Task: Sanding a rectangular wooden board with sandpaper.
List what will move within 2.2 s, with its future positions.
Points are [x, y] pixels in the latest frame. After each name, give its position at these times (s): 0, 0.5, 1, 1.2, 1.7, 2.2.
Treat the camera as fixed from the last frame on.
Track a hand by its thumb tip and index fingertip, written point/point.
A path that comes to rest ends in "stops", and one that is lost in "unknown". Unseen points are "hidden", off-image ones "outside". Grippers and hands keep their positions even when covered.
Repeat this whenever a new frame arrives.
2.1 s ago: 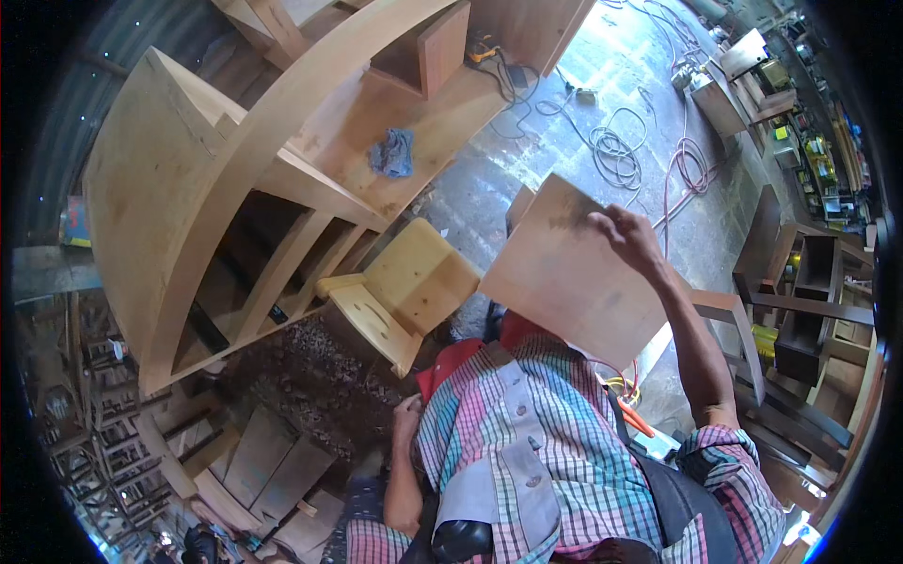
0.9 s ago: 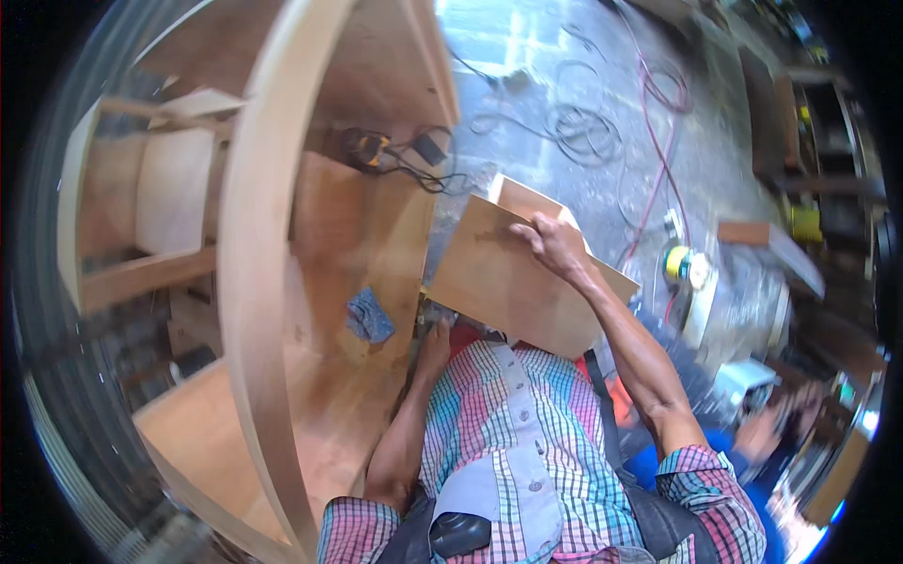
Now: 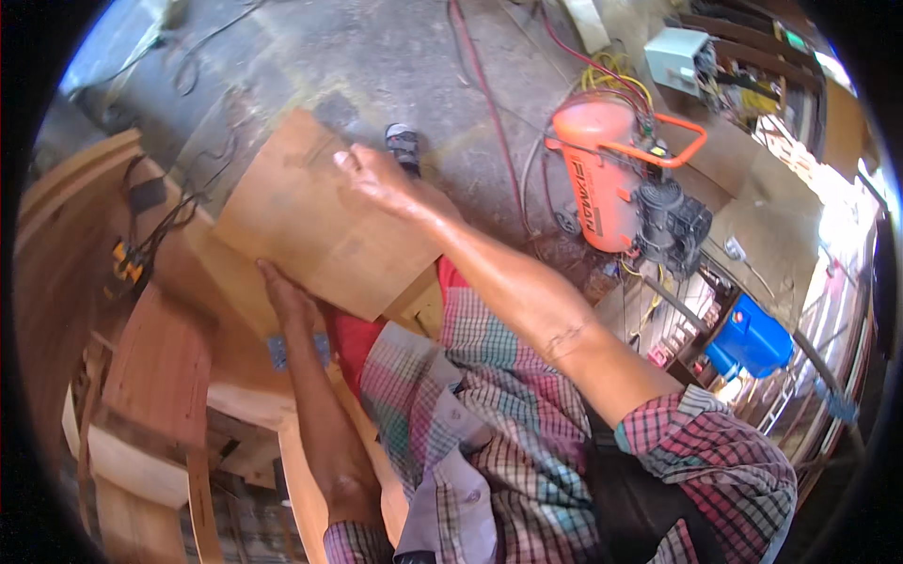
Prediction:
rectangular wooden board (drawer side): [327, 214] [152, 182] [87, 339] [80, 415] [438, 171] [403, 109]
left hand: [256, 261]/[276, 246] [108, 227]/[133, 215] [105, 398]/[95, 378] [131, 471]/[120, 460] [358, 218]/[351, 203] [335, 135]/[322, 123]
right hand: [332, 152]/[350, 162] [149, 120]/[177, 119] [53, 268]/[50, 198] unknown

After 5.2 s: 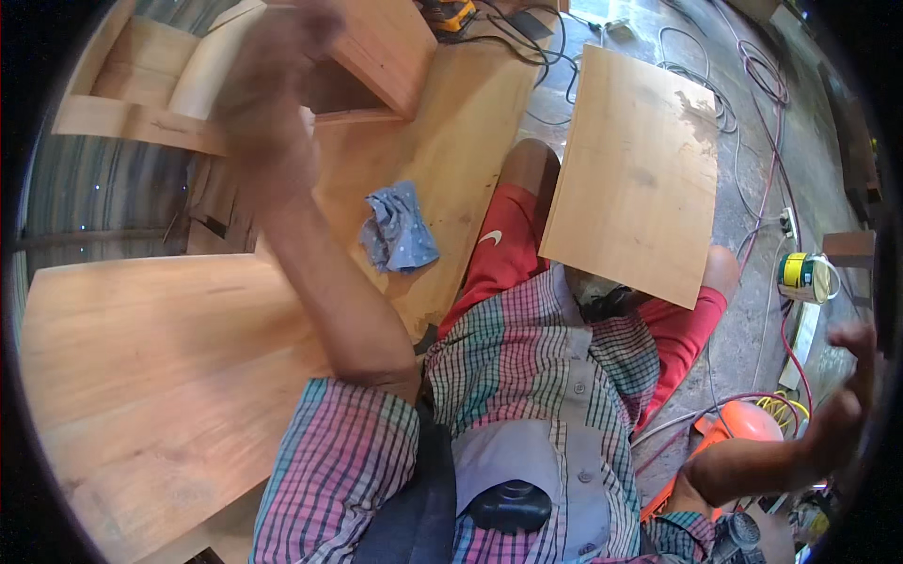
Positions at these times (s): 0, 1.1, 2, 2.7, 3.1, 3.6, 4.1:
blue dotted cloth: [398, 228] [383, 115] [643, 129] [672, 133] [718, 165] [704, 216] [672, 200]
left hand: [305, 51]/[327, 20] [333, 107]/[337, 101] [688, 87]/[681, 82] [712, 69]/[710, 60] [761, 120]/[757, 120] [733, 238]/[761, 171] [717, 198]/[737, 155]
right hand: [830, 426]/[842, 328] [655, 341]/[656, 311] [754, 110]/[734, 102] [756, 176]/[750, 120] [784, 205]/[779, 153] [771, 213]/[748, 221] [665, 266]/[728, 152]

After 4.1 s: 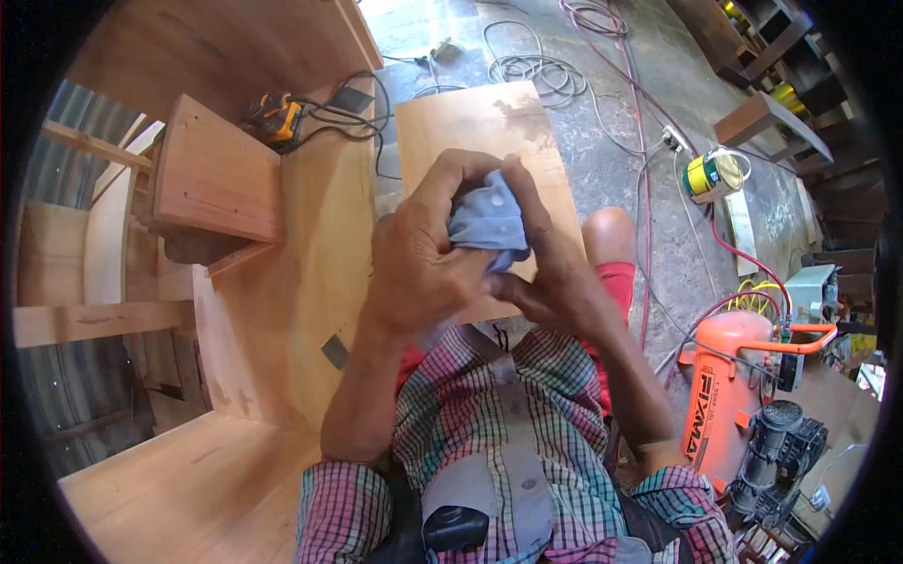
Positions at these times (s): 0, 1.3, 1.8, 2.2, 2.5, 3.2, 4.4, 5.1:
rectangular wooden board (drawer side): [480, 141] [480, 141] [480, 141] [480, 141] [480, 141] [480, 141] [446, 192] [470, 192]
blue dotted cloth: [488, 221] [507, 237] [526, 186] [515, 181] [541, 195] [529, 192] [431, 260] [272, 328]
left hand: [485, 226]/[495, 171] [417, 212]/[438, 175] [580, 331]/[599, 236] outside [491, 551]/[508, 553] [549, 562]/[547, 547] [389, 216]/[384, 193] [279, 309]/[287, 297]
right hand: [473, 301]/[493, 168] [527, 200]/[525, 157] [578, 140]/[545, 124] [481, 205]/[482, 172] [487, 214]/[489, 177] [489, 216]/[488, 178] [465, 257]/[443, 223] [541, 234]/[544, 186]

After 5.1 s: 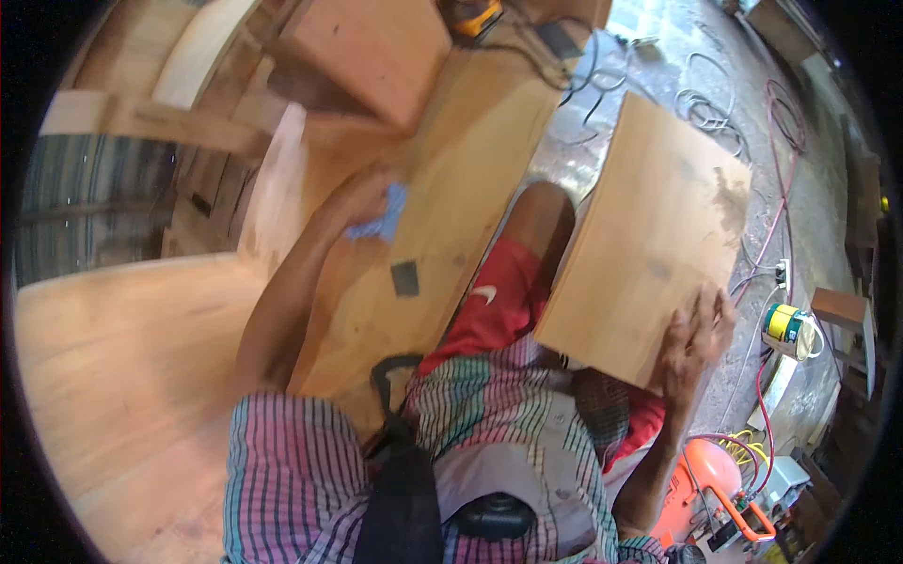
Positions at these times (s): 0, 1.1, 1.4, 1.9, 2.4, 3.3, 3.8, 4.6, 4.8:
rectangular wooden board (drawer side): [656, 240] [650, 249] [650, 242] [660, 247] [644, 253] [653, 242] [648, 246] [693, 271] [695, 290]
blue dotted cloth: [381, 214] [381, 254] [381, 254] [381, 254] [377, 242] [427, 216] [403, 219] stops
dark gray sandpaper piece: [405, 278] [405, 278] [405, 278] [405, 278] [398, 257] [440, 196] [561, 166] [675, 169] [692, 202]
left hand: [396, 199]/[409, 192] [582, 226]/[579, 208] [427, 245]/[438, 222] [401, 264]/[426, 238] [385, 255]/[404, 235] [435, 185]/[439, 193] [551, 151]/[557, 150] [673, 154]/[672, 157] [688, 186]/[686, 188]
right hand: [680, 315]/[708, 283] [730, 273]/[734, 252] [716, 255]/[727, 234] [731, 268]/[741, 245] [715, 274]/[728, 255] [727, 267]/[707, 257] [723, 265]/[702, 254] [716, 320]/[702, 305] [704, 335]/[703, 317]

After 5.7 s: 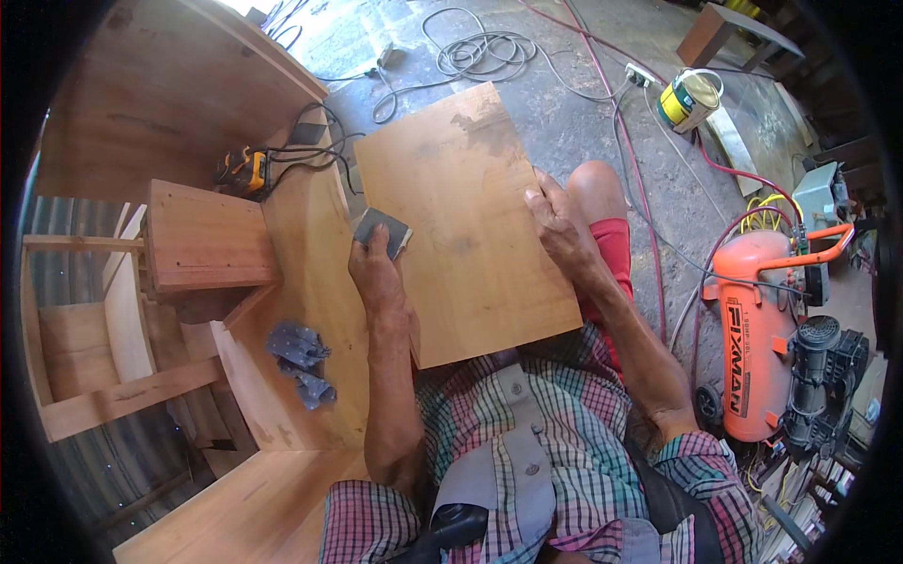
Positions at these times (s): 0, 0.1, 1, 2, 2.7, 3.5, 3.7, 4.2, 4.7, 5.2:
rectangular wooden board (drawer side): [466, 226] [472, 230] [495, 214] [476, 158] [476, 178] [477, 187] [469, 194] [447, 203] [462, 196] [464, 197]
dark gray sandpaper piece: [382, 233] [389, 232] [439, 84] [476, 72] [500, 118] [513, 104] [517, 134] [481, 140] [443, 93] [437, 86]
left hand: [380, 225]/[381, 218] [384, 223]/[387, 216] [440, 79]/[436, 81] [451, 66]/[452, 60] [466, 78]/[461, 84] [401, 152]/[383, 139] [393, 174]/[391, 165] [379, 129]/[370, 123] [418, 90]/[415, 97] [424, 88]/[421, 104]
right hand: [531, 192]/[520, 172] [537, 192]/[525, 169] [510, 168]/[520, 132] [492, 93]/[491, 69] [512, 137]/[493, 114] [531, 118]/[514, 93] [534, 151]/[508, 124] [484, 170]/[480, 136] [443, 137]/[446, 98] [443, 122]/[440, 92]

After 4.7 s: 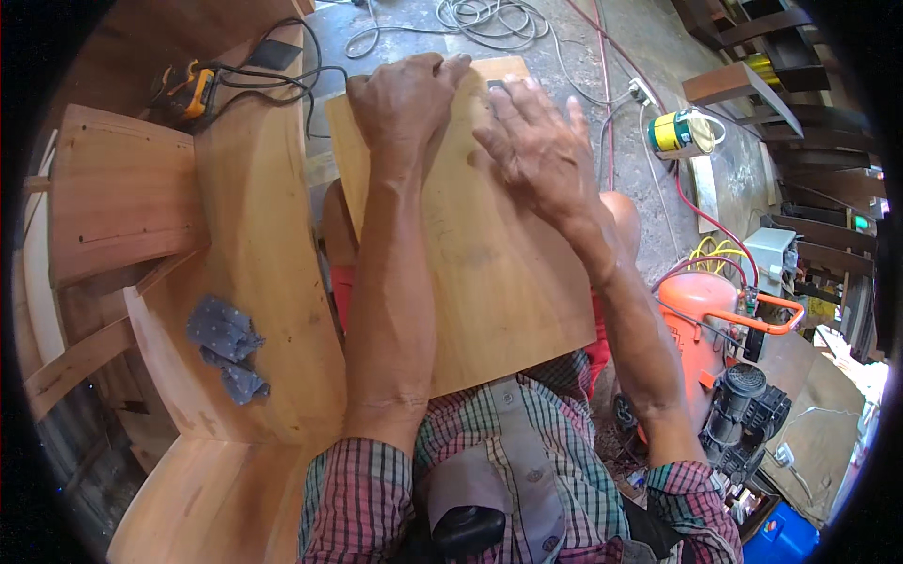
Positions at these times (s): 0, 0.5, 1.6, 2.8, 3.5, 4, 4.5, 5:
rectangular wooden board (drawer side): [473, 233] [475, 235] [467, 232] [484, 250] [508, 284] [480, 246] [490, 236] [474, 242]
dark gray sandpaper piece: [498, 89] [487, 72] [486, 102] [509, 80] [650, 219] [560, 240] [541, 109] [526, 124]
left hand: [457, 66]/[440, 69] [465, 66]/[442, 81] [474, 46]/[450, 97] [455, 45]/[454, 82] [562, 351]/[559, 305] [484, 98]/[452, 84] [481, 89]/[457, 83] [470, 96]/[449, 90]
right hand: [480, 154]/[500, 99] [479, 128]/[488, 82] [485, 155]/[491, 111] [510, 99]/[504, 72] [657, 236]/[658, 209] [539, 275]/[558, 226] [525, 156]/[545, 117] [513, 179]/[533, 134]

